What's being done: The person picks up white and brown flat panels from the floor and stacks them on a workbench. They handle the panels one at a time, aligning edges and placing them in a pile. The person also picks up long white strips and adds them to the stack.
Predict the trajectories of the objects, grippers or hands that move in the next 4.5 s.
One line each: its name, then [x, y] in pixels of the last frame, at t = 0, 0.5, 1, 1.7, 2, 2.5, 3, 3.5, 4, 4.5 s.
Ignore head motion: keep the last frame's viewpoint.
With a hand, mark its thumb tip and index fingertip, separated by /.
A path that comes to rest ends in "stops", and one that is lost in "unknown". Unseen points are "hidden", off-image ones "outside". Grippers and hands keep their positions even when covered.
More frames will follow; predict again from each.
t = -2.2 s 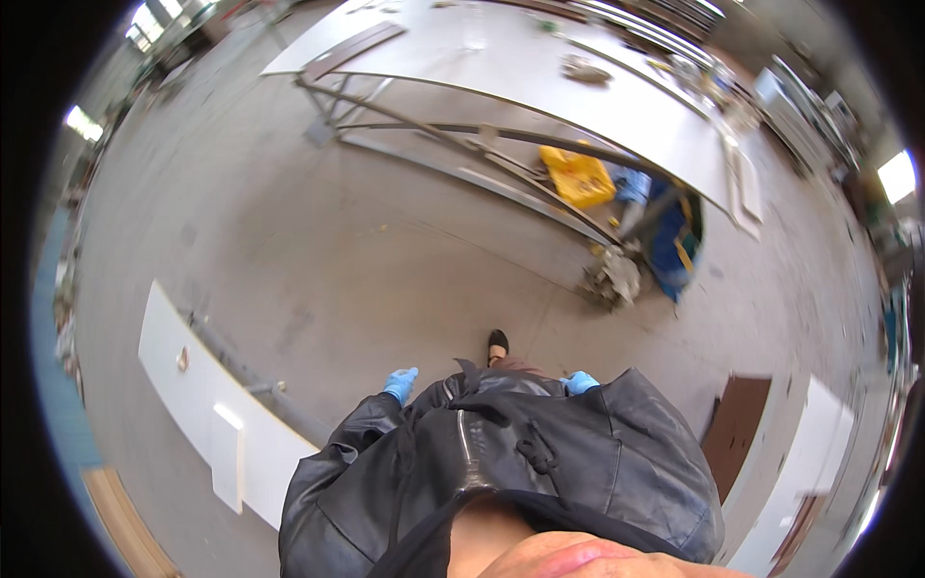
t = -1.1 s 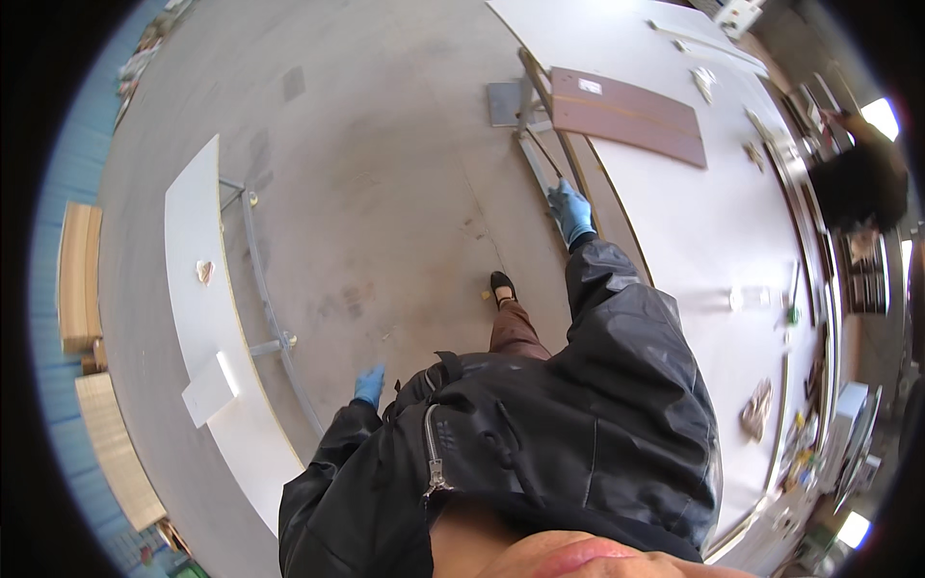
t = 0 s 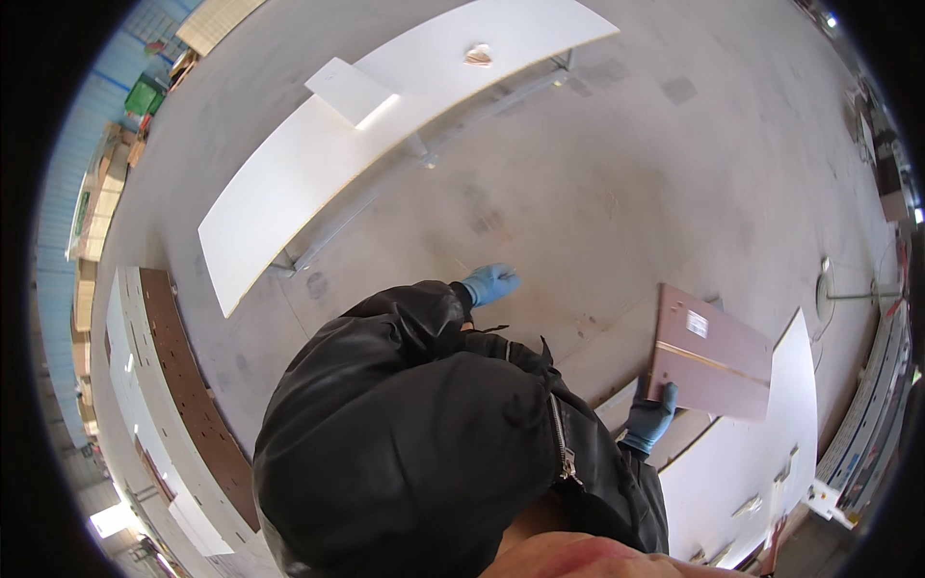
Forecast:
brown grooved panel: [711, 357] [390, 185] [232, 285] [170, 373] [171, 382] [194, 324] [224, 272] [245, 272] [233, 258] [224, 258]
white labelled panel: [351, 91] [351, 91] [351, 91] [351, 91] [351, 91] [351, 91] [351, 91] [351, 91] [351, 91] [344, 108]
left hand: [517, 282]/[511, 280] [359, 214]/[382, 216] [268, 326]/[285, 328] [201, 399]/[208, 398] [196, 408]/[204, 408] [207, 353]/[216, 357] [225, 302]/[233, 309] [242, 305]/[249, 312] [248, 268]/[250, 272] [335, 144]/[333, 155]
right hand: [675, 389]/[671, 371] [464, 230]/[460, 229] [294, 274]/[299, 279] [203, 337]/[214, 338] [202, 356]/[214, 357] [231, 321]/[245, 327] [286, 258]/[298, 269] [319, 214]/[329, 226] [375, 118]/[388, 110] [372, 120]/[389, 120]

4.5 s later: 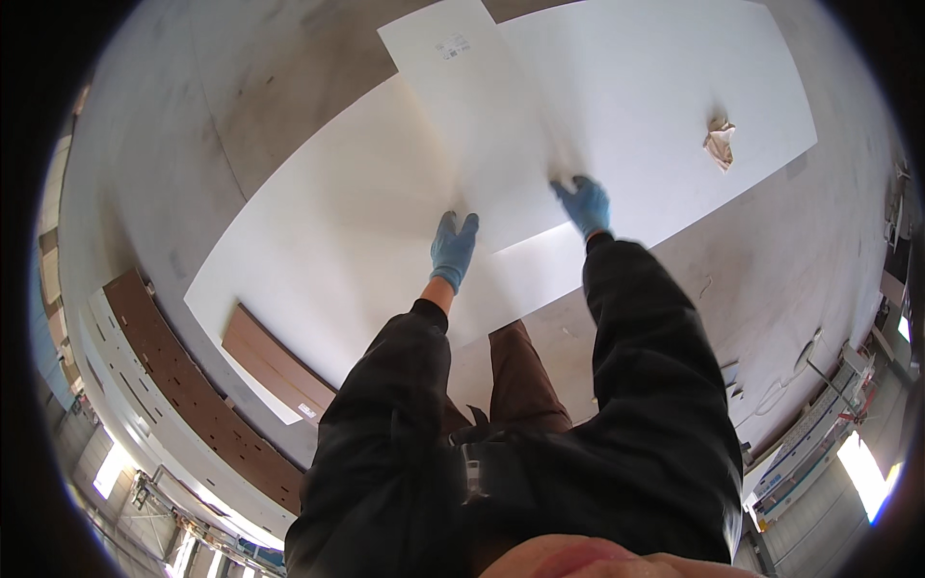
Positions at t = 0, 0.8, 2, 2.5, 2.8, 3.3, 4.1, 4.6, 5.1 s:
white labelled panel: [484, 123] [465, 162] [287, 543] [299, 561] outside outside [290, 556] [280, 543] [264, 534]
white labelled panel: hidden hidden hidden hidden outside outside outside outside [306, 577]
left hand: [474, 220]/[451, 215] [451, 248]/[446, 239] [332, 571]/[320, 550] [324, 573]/[316, 558] outside/[331, 575] outside outside outside outside
right hand: [550, 184]/[572, 183] [530, 229]/[528, 243] [313, 575]/[306, 564] [293, 558]/[288, 546] [299, 571]/[300, 564] outside/[313, 577] [278, 564]/[283, 563] [272, 559]/[273, 552] [257, 548]/[257, 542]

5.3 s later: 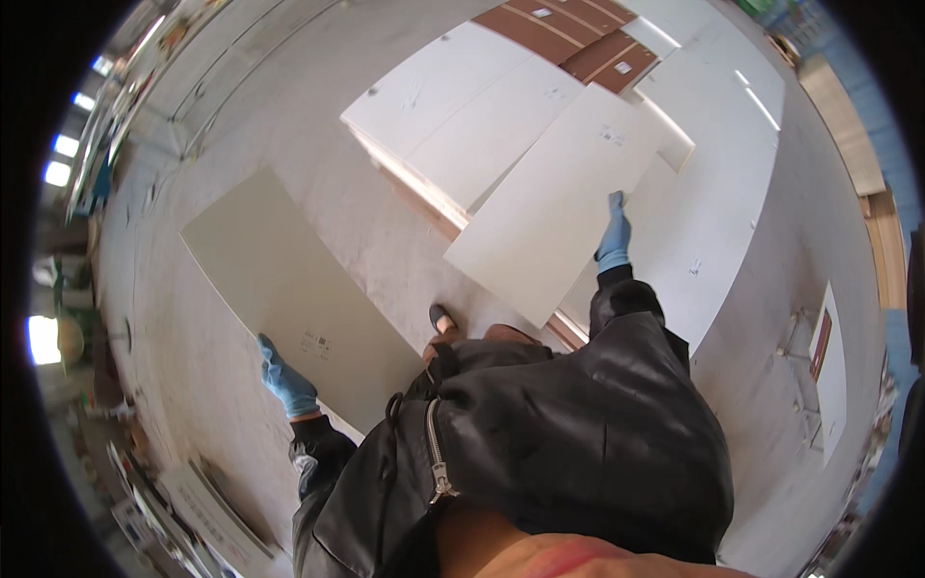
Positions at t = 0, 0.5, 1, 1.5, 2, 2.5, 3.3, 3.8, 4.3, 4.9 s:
white labelled panel: [556, 202] [534, 157] [539, 147] [527, 131] [586, 104] [601, 80] [619, 45] stops
white labelled panel: [296, 296] [328, 149] [406, 108] [439, 114] [461, 109] [453, 110] [447, 116] [452, 108] stops
left hand: [262, 340]/[284, 336] [292, 166]/[291, 166] [353, 95]/[372, 107] [403, 87]/[411, 103] [425, 78]/[436, 94] [421, 81]/[424, 101] [414, 87]/[418, 106] [419, 82]/[422, 104] stops
right hand: [616, 194]/[599, 192] [580, 176]/[568, 180] [565, 182]/[559, 196] [555, 205]/[547, 210] [622, 166]/[614, 168] [620, 121]/[632, 133] [594, 127]/[606, 113] [611, 100]/[626, 95] [600, 87]/[618, 85] [593, 88]/[613, 86]

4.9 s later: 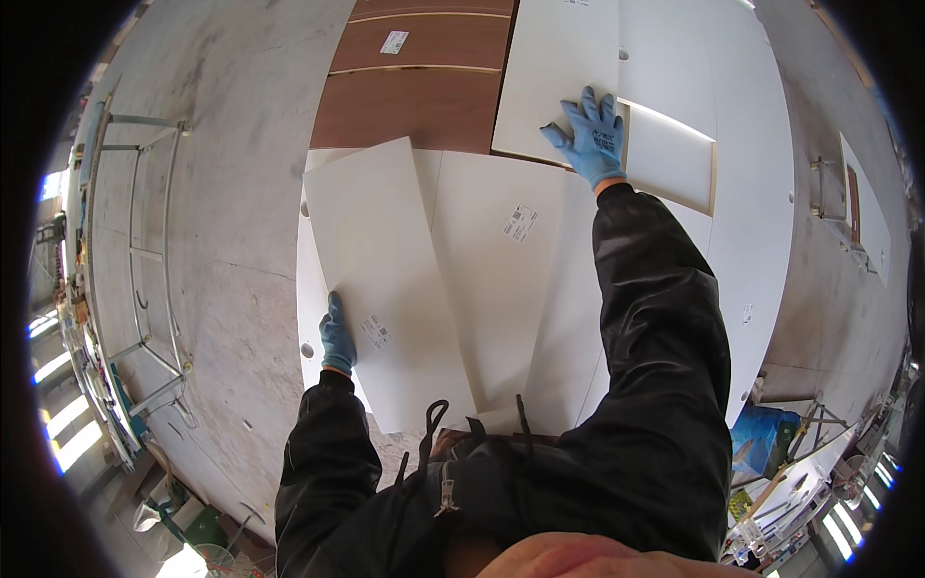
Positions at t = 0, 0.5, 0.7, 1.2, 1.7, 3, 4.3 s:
white labelled panel: [559, 72] [557, 71] [557, 71] [556, 74] [556, 72] [581, 65] [581, 65]
white labelled panel: [384, 283] [386, 282] [386, 282] [385, 281] [386, 280] [213, 424] [172, 123]
left hand: [331, 293]/[352, 310] [330, 294]/[352, 308] [329, 293]/[351, 307] [331, 294]/[351, 311] [332, 292]/[353, 303] [214, 443]/[211, 429] [151, 177]/[163, 191]
right hand: [544, 130]/[566, 102] [542, 136]/[563, 110] [542, 137]/[562, 110] [543, 139]/[562, 112] [543, 136]/[563, 112] [247, 430]/[262, 433] [179, 128]/[185, 141]

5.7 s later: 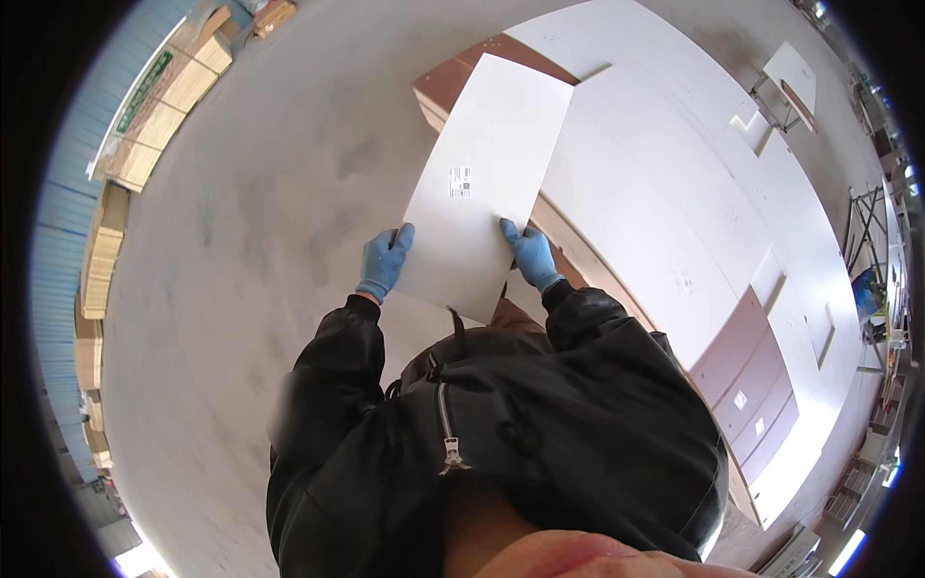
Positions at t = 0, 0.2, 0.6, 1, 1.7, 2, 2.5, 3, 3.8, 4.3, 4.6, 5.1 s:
white labelled panel: [484, 185] [480, 126] [488, 66] [489, 58] [483, 62] [484, 67] [485, 64] [498, 76] [498, 68] [496, 67] [493, 61] [489, 59]
left hand: [409, 233]/[406, 249] [412, 164]/[403, 182] [437, 81]/[427, 96] [445, 72]/[436, 85] [421, 97]/[426, 116] [423, 101]/[431, 111] [423, 102]/[430, 112] [447, 49]/[448, 54] [490, 50]/[491, 58] [491, 53]/[490, 60] [486, 51]/[485, 62] [475, 64]/[474, 70]
right hand: [504, 224]/[507, 242] [495, 164]/[498, 189] [495, 92]/[494, 116] [494, 82]/[493, 104] [484, 89]/[516, 79] [485, 98]/[519, 87] [486, 97]/[519, 88] [512, 83]/[541, 81] unknown

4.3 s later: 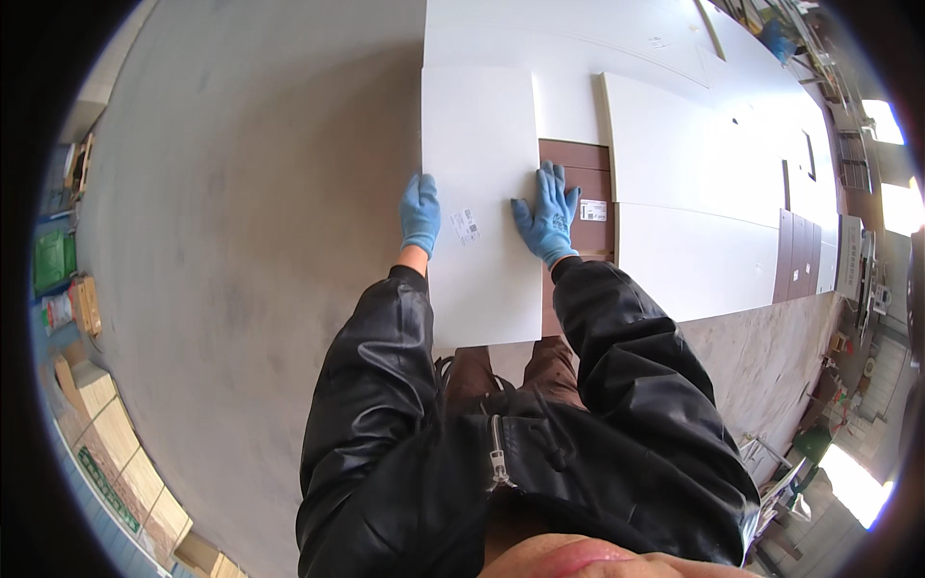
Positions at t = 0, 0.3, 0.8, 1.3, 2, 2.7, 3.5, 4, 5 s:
left hand: [428, 175]/[422, 176] [422, 179]/[421, 185] [427, 210]/[425, 213] [433, 278]/[431, 285] [426, 267]/[418, 278] [428, 295]/[415, 305] [346, 314]/[350, 314] [314, 216]/[325, 214] [247, 40]/[246, 47]
right hand: [516, 201]/[543, 169] [514, 219]/[546, 186] [502, 265]/[531, 236] [512, 280]/[539, 248] [507, 277]/[533, 246] [498, 325]/[501, 295] [519, 330]/[518, 293] [378, 278]/[380, 248] [304, 32]/[312, 26]

